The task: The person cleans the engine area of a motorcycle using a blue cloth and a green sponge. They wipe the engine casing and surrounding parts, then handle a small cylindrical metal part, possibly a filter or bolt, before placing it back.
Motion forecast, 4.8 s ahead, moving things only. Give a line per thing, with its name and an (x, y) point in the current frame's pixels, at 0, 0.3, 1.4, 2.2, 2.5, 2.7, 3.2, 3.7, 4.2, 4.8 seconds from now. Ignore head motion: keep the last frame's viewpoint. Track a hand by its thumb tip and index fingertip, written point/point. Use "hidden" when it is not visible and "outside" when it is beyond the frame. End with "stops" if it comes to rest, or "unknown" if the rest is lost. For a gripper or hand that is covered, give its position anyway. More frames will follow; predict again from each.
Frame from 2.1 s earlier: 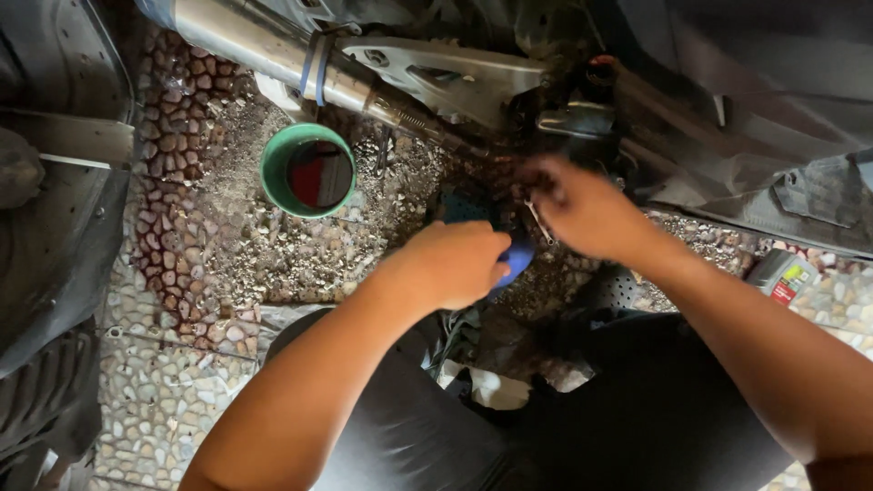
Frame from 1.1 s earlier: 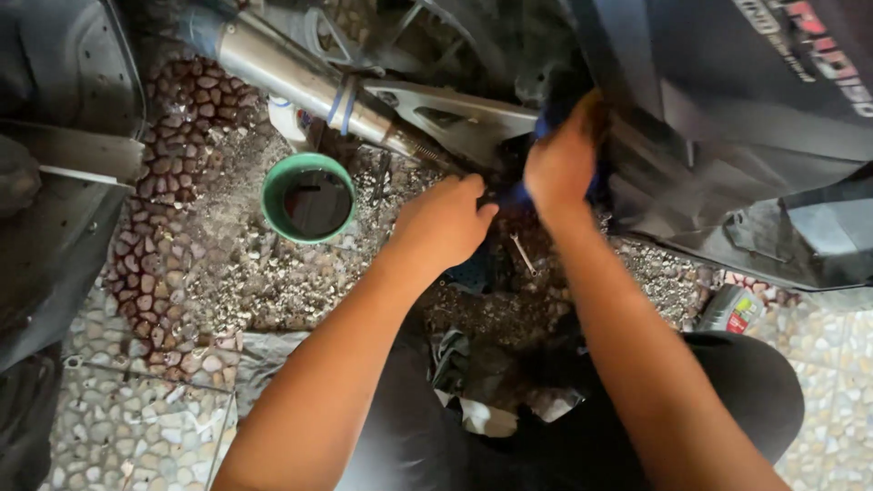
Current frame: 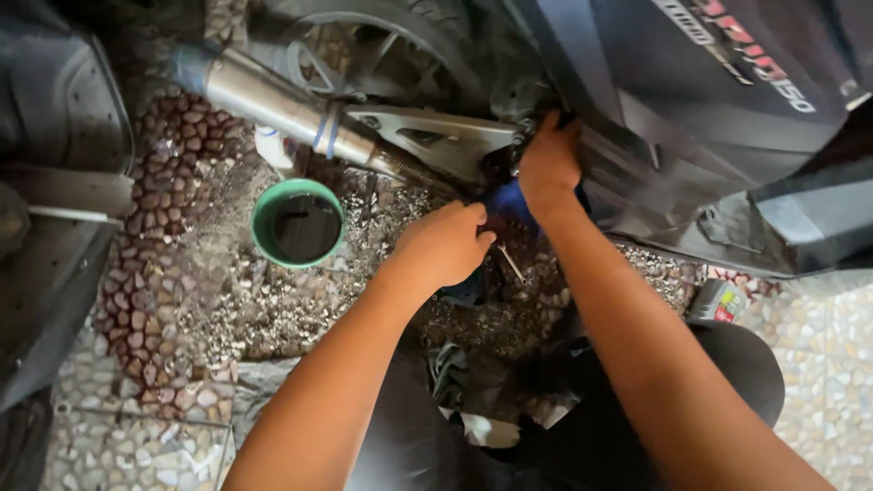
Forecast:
blue cloth: (521, 198) (545, 205) (579, 202) (522, 237) (535, 260) (548, 287) (499, 287) (510, 304) (473, 285) (542, 277)
left hand: (491, 238)/(477, 223) (499, 246)/(488, 227) (506, 254)/(497, 231) (496, 251)/(487, 231) (523, 256)/(523, 202) (542, 293)/(545, 274) (492, 311)/(497, 281) (500, 336)/(506, 316) (481, 357)/(489, 328) (545, 331)/(563, 313)
right hand: (549, 137)/(561, 116) (555, 139)/(563, 116) (547, 148)/(563, 139) (553, 204)/(552, 176) (570, 234)/(560, 207) (566, 280)/(551, 261) (595, 333)/(580, 309) (594, 310)/(576, 271) (590, 315)/(574, 278) (577, 340)/(541, 285)

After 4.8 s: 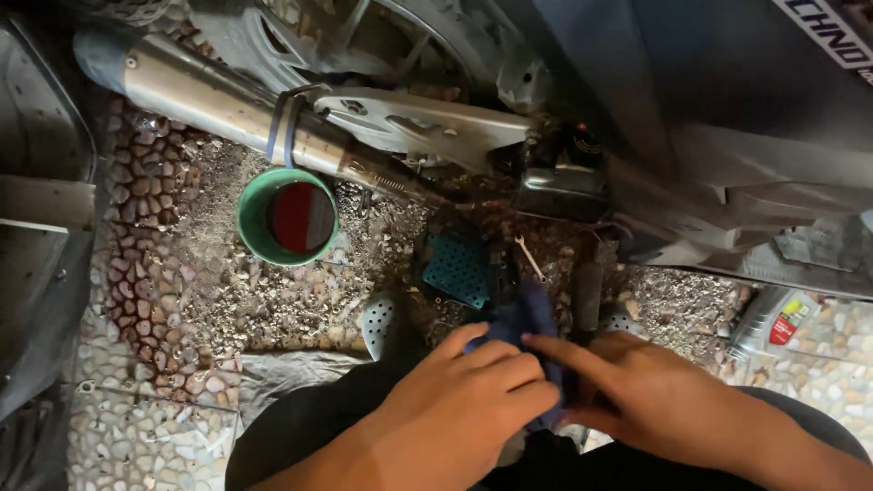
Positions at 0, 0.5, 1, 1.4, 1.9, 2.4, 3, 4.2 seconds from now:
blue cloth: (527, 341) (547, 357) (543, 280) (522, 187) (502, 295) (520, 309) (526, 321) (532, 339)
left hand: (513, 432)/(541, 409) (504, 440)/(540, 364) (495, 428)/(503, 349) (493, 439)/(502, 359) (474, 392)/(473, 316) (454, 340)/(445, 274) (485, 345)/(481, 271) (500, 325)/(490, 252)
right hand: (567, 423)/(532, 339) (580, 391)/(578, 351) (580, 304)/(587, 264) (522, 245)/(536, 187) (509, 339)/(518, 328) (553, 319)/(554, 313) (499, 285)/(518, 277) (544, 246)/(527, 242)

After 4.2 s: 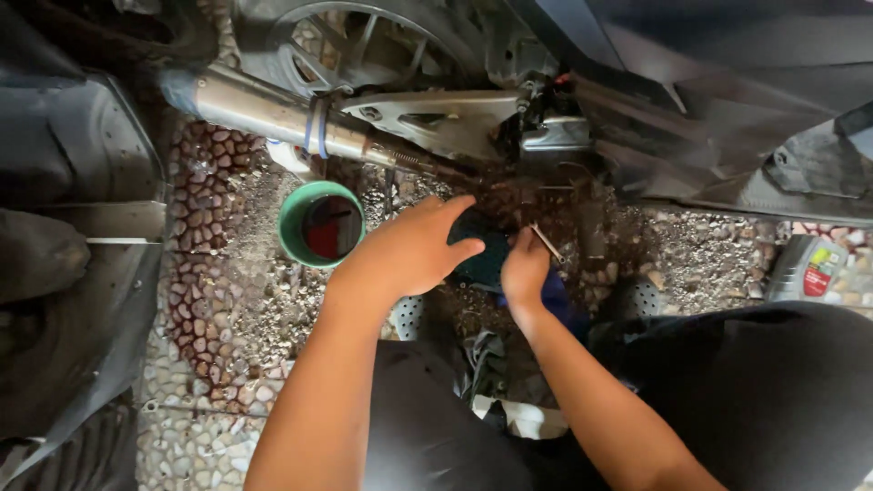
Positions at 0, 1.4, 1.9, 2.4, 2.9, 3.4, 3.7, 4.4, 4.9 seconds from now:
left hand: (477, 249)/(465, 198) (445, 260)/(438, 231) (527, 253)/(517, 229) (527, 172)/(516, 152) (482, 209)/(472, 183) (410, 183)/(413, 178) (413, 176)/(409, 166) (419, 190)/(418, 176) (436, 190)/(419, 180)
right hand: (529, 221)/(516, 223) (579, 322)/(554, 316) (591, 319)/(573, 311) (587, 329)/(573, 316) (564, 291)/(539, 272) (518, 241)/(519, 232) (508, 244)/(508, 232) (504, 246)/(508, 239) (504, 238)/(508, 229)

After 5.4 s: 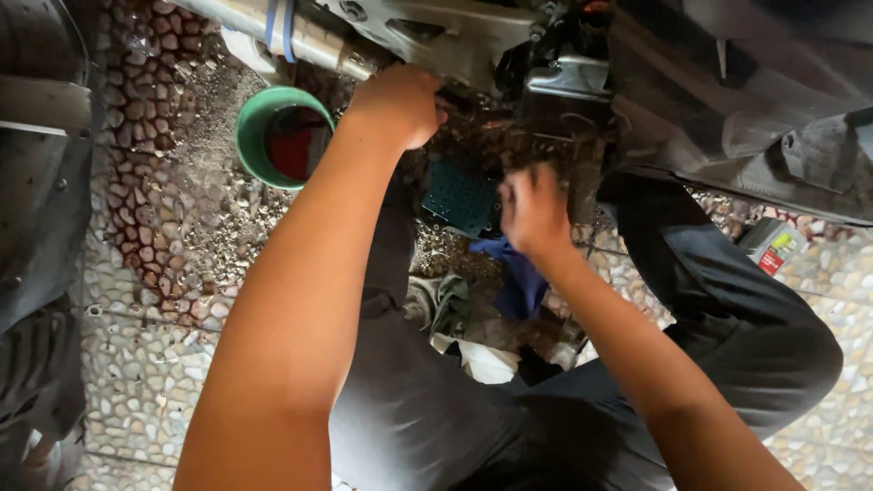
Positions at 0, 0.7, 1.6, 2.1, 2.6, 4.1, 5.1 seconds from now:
right hand: (504, 189)/(511, 178) (515, 203)/(514, 189) (508, 193)/(513, 177) (527, 151)/(555, 99) (523, 158)/(551, 109) (517, 152)/(546, 110) (515, 152)/(547, 106)

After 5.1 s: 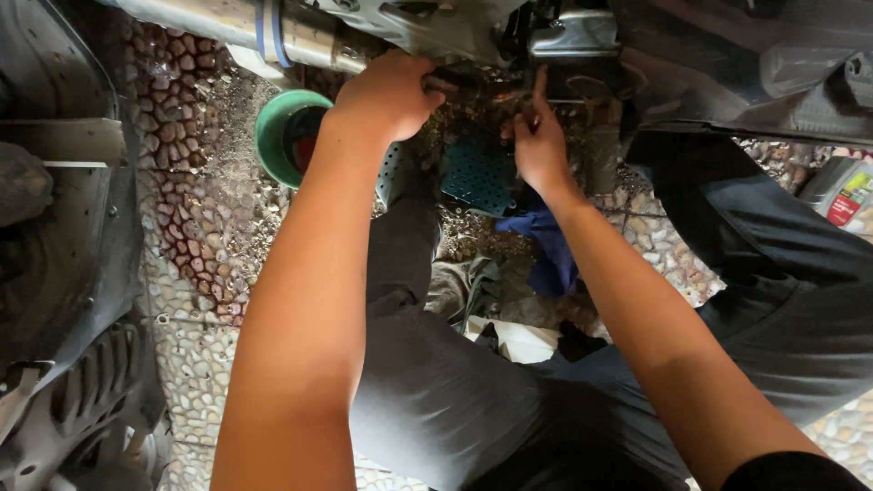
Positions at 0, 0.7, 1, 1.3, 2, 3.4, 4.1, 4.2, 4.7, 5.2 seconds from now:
left hand: (440, 96)/(427, 65) (437, 96)/(422, 69) (436, 95)/(422, 70) (438, 93)/(426, 68) (437, 88)/(423, 52) (438, 88)/(426, 53) (438, 85)/(421, 59) (438, 81)/(424, 54) (437, 84)/(422, 57) (434, 83)/(425, 44)
right hand: (516, 121)/(544, 65) (521, 133)/(547, 82) (521, 128)/(544, 66) (533, 145)/(544, 122) (510, 120)/(519, 127) (509, 102)/(534, 59) (506, 118)/(532, 68) (507, 116)/(534, 63) (515, 102)/(534, 57) (499, 156)/(492, 144)

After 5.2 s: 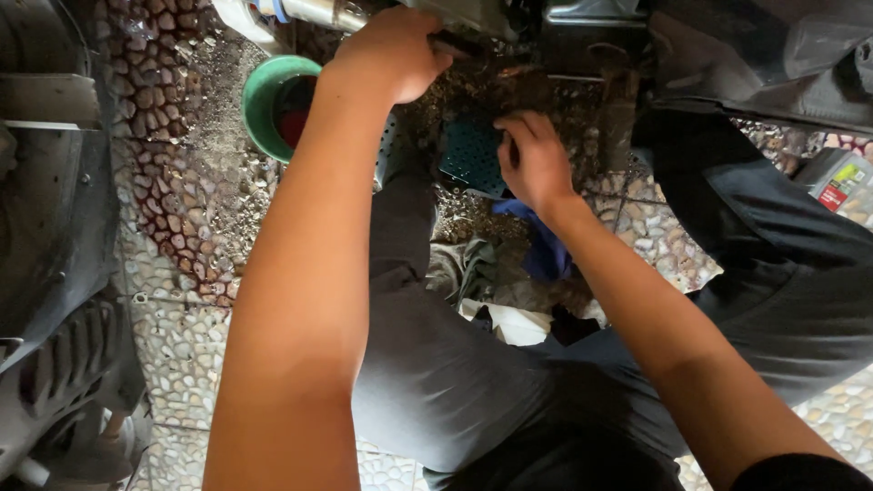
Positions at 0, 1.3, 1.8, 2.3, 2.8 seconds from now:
left hand: (442, 53)/(434, 11) (442, 53)/(428, 17) (441, 52)/(423, 29) (439, 56)/(427, 24) (442, 55)/(430, 22)
right hand: (506, 135)/(499, 122) (527, 104)/(522, 94) (550, 117)/(548, 108) (533, 128)/(527, 120) (521, 122)/(514, 112)

